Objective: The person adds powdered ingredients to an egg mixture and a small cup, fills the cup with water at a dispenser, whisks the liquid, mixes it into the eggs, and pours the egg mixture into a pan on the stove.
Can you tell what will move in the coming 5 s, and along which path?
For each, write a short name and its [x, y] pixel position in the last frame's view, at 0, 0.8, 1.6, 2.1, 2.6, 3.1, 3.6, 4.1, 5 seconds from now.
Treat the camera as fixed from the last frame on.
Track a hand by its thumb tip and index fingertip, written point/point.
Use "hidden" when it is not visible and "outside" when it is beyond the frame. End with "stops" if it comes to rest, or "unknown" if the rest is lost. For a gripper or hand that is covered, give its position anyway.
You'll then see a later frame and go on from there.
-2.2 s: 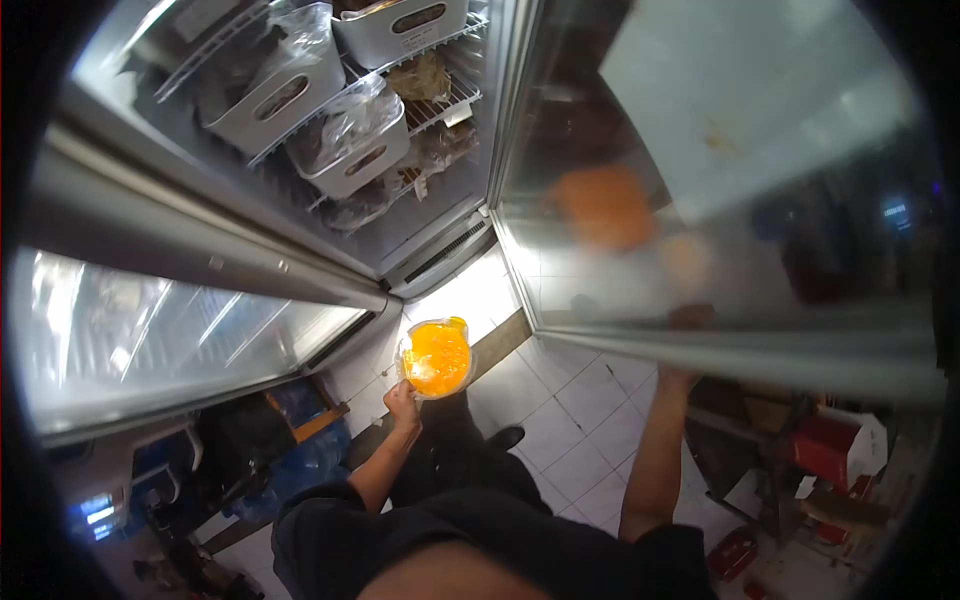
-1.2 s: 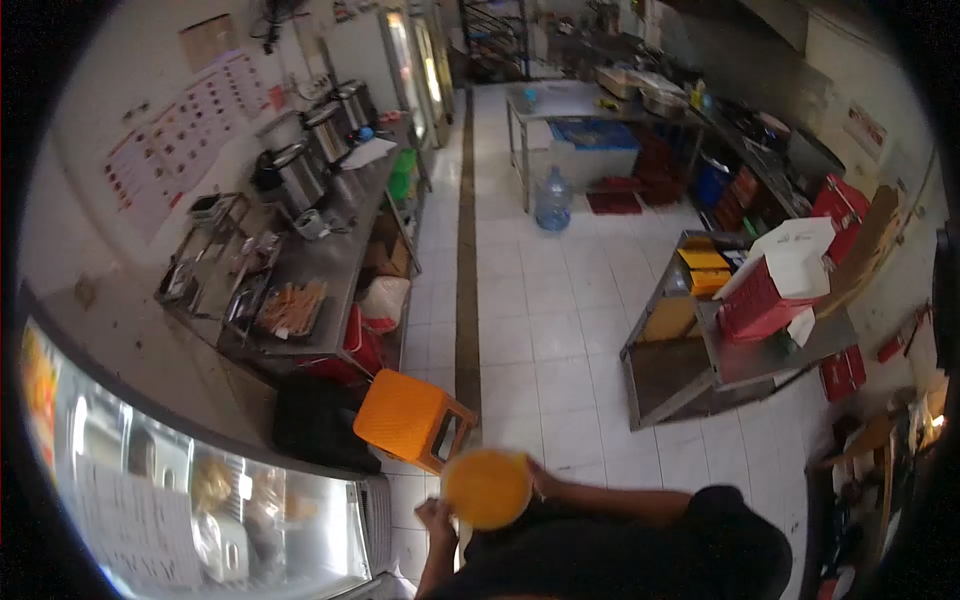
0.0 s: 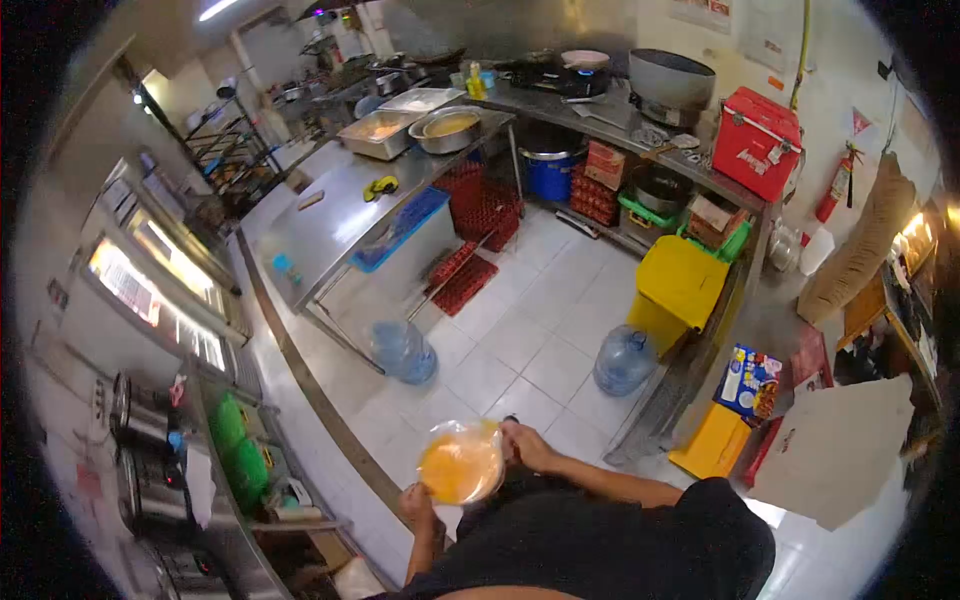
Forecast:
clear measuring jug of egg mixture: [461, 465] [493, 174] [539, 106] [541, 86] [552, 85] stops
clear plastic wrap: [462, 459] [502, 240] [501, 130] [609, 154] [612, 144] [612, 112] stops
yellow cooking oil pouch: [475, 82] [475, 82] [475, 82] [475, 82] [475, 82] [475, 82] [481, 78] [503, 76] [503, 76]
left hand: [423, 484]/[430, 492] [450, 206]/[461, 210] [513, 113]/[518, 114] [519, 95]/[522, 97] [535, 91]/[535, 97] [504, 75]/[498, 75] [484, 70]/[480, 75] [479, 70]/[469, 73] [463, 84]/[456, 76]
right hand: [511, 424]/[494, 435] [530, 158]/[525, 162] [505, 76]/[509, 78] [603, 83]/[603, 87] [594, 82]/[597, 87] [572, 61]/[577, 63] [563, 65]/[566, 66] [567, 58]/[569, 59] [586, 75]/[594, 71]

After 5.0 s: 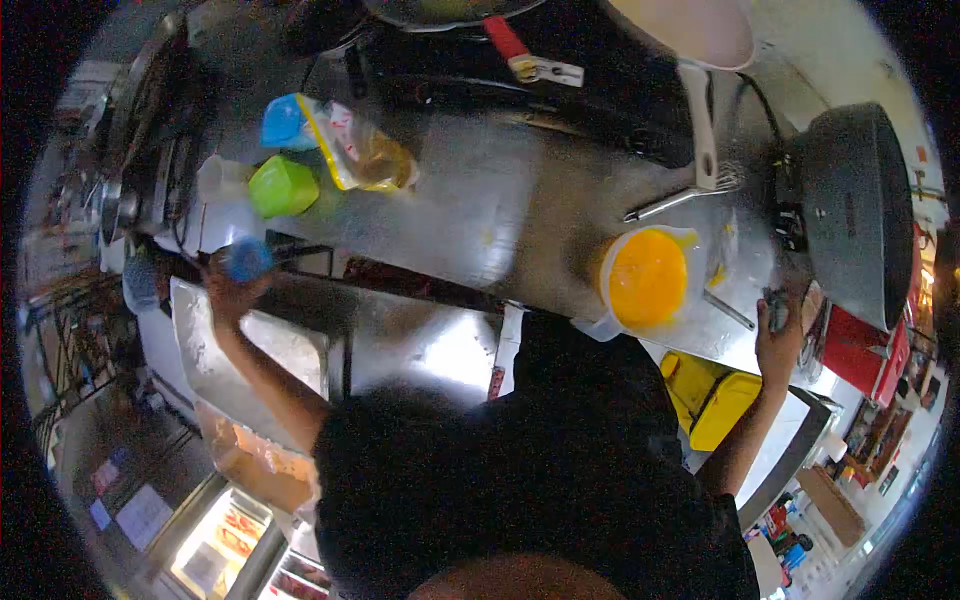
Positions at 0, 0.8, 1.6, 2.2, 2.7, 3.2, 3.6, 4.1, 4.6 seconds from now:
small round blue cup: [247, 261] [491, 222] stops
light blue powder container: [300, 127] [297, 127] [390, 295] [640, 342] [520, 345] [495, 325] [466, 304] [455, 292] [452, 289]
blue square lid: [282, 122] [283, 120] [329, 306] [479, 399] [473, 361] [448, 340] [418, 329] [416, 324] [415, 321]
small white plastic spoon: hidden hidden hidden [711, 399] [560, 428] [506, 379] [488, 371] [503, 267] [504, 205]
left hand: [268, 276]/[225, 248] [283, 110]/[251, 100] [415, 398]/[336, 249] [590, 502]/[537, 362] [457, 404]/[508, 338] [436, 380]/[471, 319] [407, 369]/[435, 307] [400, 351]/[423, 303] [395, 349]/[422, 296]
right hand: [768, 303]/[792, 282] [748, 308]/[768, 284] [669, 409]/[727, 315] [698, 431]/[712, 327] [580, 448]/[578, 400] [527, 383]/[532, 374] [511, 375]/[514, 360] [539, 255]/[535, 250] [543, 216]/[539, 207]

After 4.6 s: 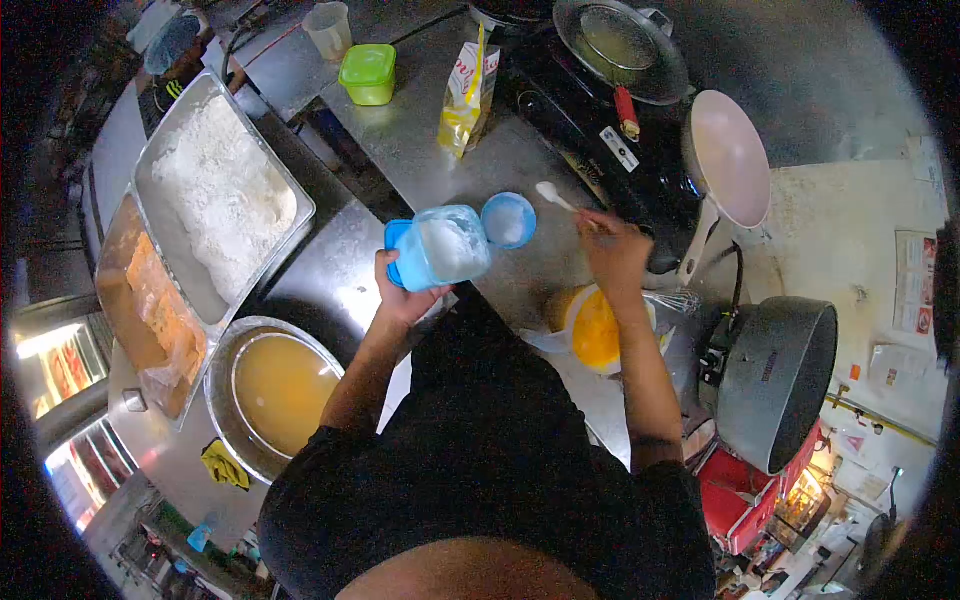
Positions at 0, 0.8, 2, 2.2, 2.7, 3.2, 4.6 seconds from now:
light blue powder container: [444, 247] [542, 273] [551, 287] [567, 294] [567, 294] [445, 6] [446, 41]
blue square lid: [399, 250] [495, 250] [499, 252] [538, 291] [532, 285] outside [440, 24]
small white plastic spoon: [559, 199] [561, 291] [553, 300] hidden hidden hidden hidden
left hand: [389, 251]/[433, 229] [481, 246]/[545, 241] [527, 316]/[564, 179] [524, 332]/[597, 241] [514, 317]/[601, 247] [444, 2]/outside [390, 87]/[366, 56]
right hand: [581, 223]/[581, 217] [560, 306]/[570, 265] [527, 335]/[603, 252] [517, 328]/[588, 247] [527, 337]/[620, 225] [667, 379]/[717, 325] [665, 375]/[696, 371]

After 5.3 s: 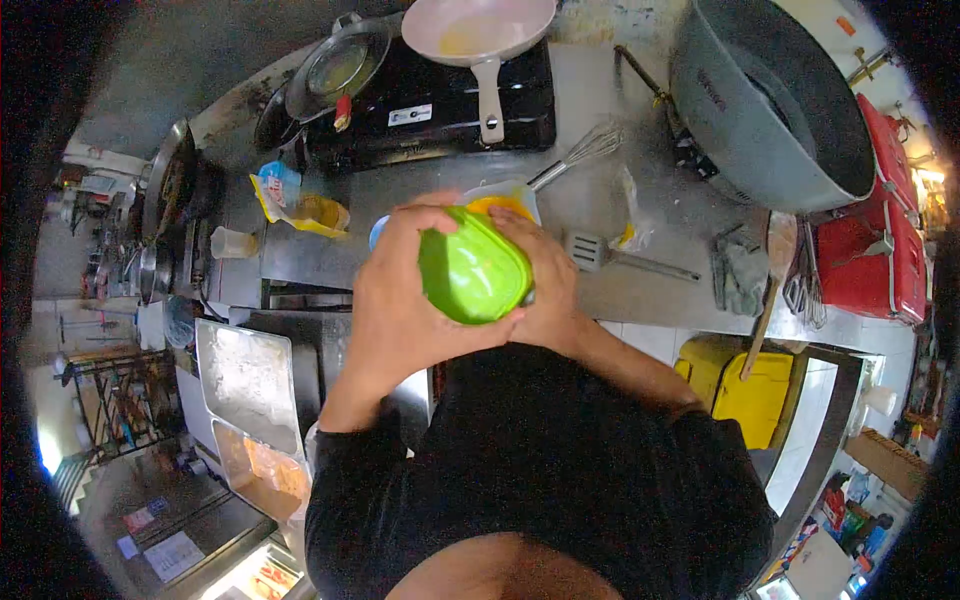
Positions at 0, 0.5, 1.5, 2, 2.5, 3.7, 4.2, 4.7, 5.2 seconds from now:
green powder container: [502, 274] [606, 268] [505, 331] [461, 313] [437, 328] [445, 319] [432, 323] [443, 317] [434, 319]
green square lid: [473, 267] [538, 256] [459, 346] [419, 342] [404, 359] [408, 350] [399, 356] [408, 350] [400, 352]
small metal spoon: hidden [589, 253] [500, 341] [488, 318] [496, 234] [474, 293] [483, 254] [457, 313] [471, 265]
left hand: [508, 305]/[453, 220] [486, 249]/[484, 178] [447, 328]/[478, 286] [414, 325]/[441, 278] [397, 345]/[418, 309] [407, 336]/[426, 291] [396, 345]/[416, 299] [405, 338]/[422, 290] [399, 343]/[417, 294]
right hand: [475, 304]/[495, 222] [576, 321]/[593, 259] [521, 318]/[493, 314] [516, 318]/[498, 307] [531, 234]/[520, 227] [499, 285]/[493, 280] [506, 253]/[505, 248] [469, 307]/[465, 302] [495, 266]/[488, 258]

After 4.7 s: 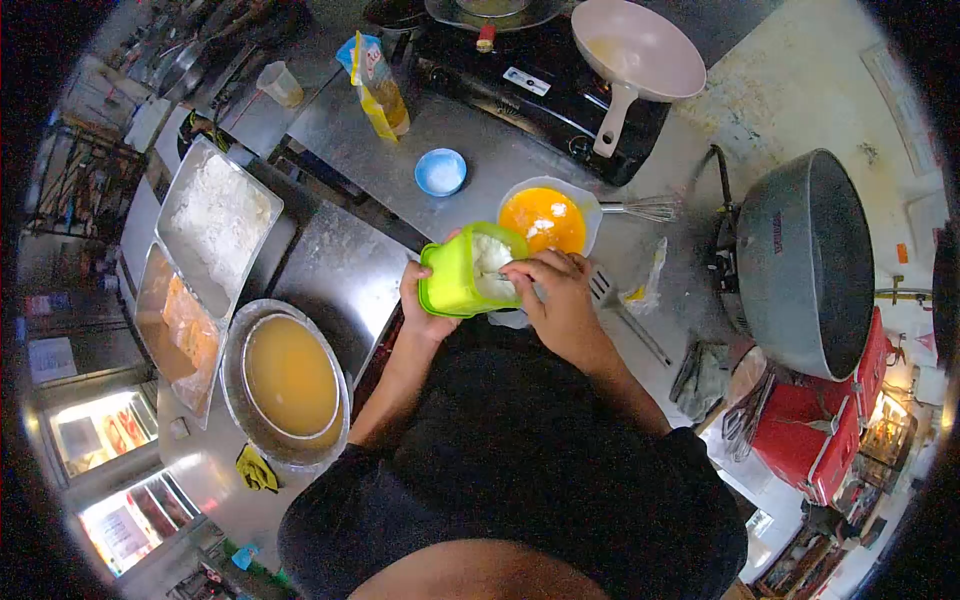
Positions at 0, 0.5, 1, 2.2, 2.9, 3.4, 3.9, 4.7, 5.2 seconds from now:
green powder container: [480, 270] [470, 268] [468, 264] [502, 281] [367, 183] [334, 126] [337, 106] [329, 105] [329, 105]
green square lid: [432, 280] [423, 279] [422, 277] [475, 273] [337, 177] [327, 113] [330, 95] [317, 94] [317, 94]
small metal spoon: [502, 274] [542, 241] [547, 238] hidden hidden hidden hidden hidden hidden
left hand: [425, 268]/[462, 234] [415, 269]/[456, 234] [412, 262]/[454, 234] [481, 327]/[522, 218] [358, 199]/[343, 124] [335, 120]/[332, 88] [335, 96]/[335, 80] [309, 66]/[284, 57] [380, 171]/[374, 161]
right hand: [517, 276]/[514, 269] [563, 255]/[560, 245] [568, 246]/[563, 241] [476, 317]/[530, 219] [461, 255]/[505, 164] [508, 215]/[524, 186] [549, 232]/[571, 210] [633, 153]/[638, 156] [633, 92]/[619, 92]

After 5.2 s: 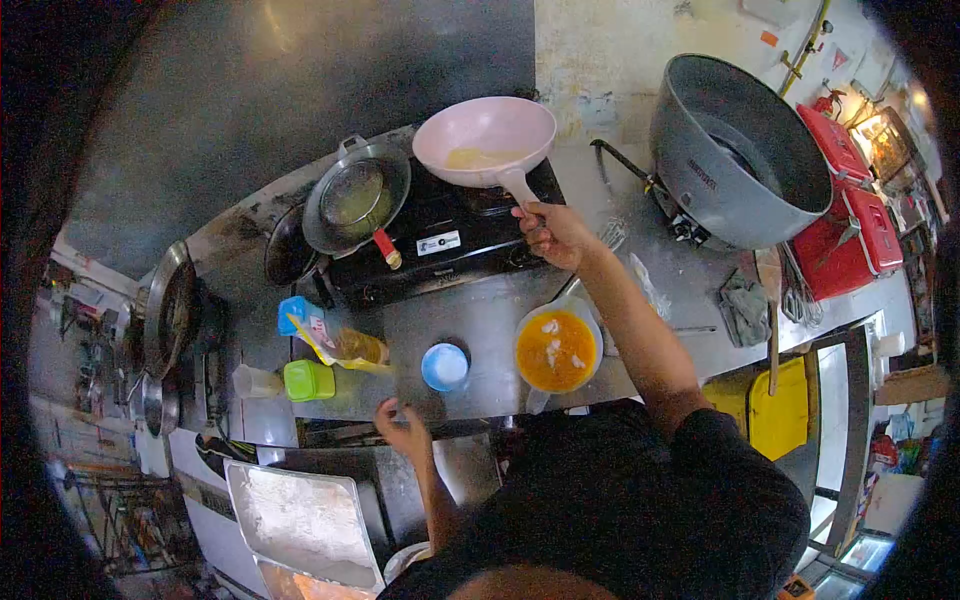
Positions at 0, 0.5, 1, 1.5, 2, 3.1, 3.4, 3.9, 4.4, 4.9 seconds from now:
small round blue cup: [444, 367] [446, 367] [444, 367] [433, 360] [500, 340] [798, 559] [804, 577] outside [826, 594] hidden
metal whisk: [598, 247] [598, 247] [591, 259] [592, 263] [727, 351] [663, 585] outside outside outside hidden
left hand: [405, 407]/[394, 404] [447, 383]/[398, 365] [463, 379]/[408, 354] [463, 364]/[414, 335] [551, 372]/[502, 330] [783, 587]/[812, 577] [801, 594]/[822, 585] unknown
right hand: [527, 202]/[517, 211] [534, 226]/[526, 234] [557, 233]/[558, 234] [582, 282]/[578, 274] [770, 394]/[784, 388] outside outside outside outside unknown

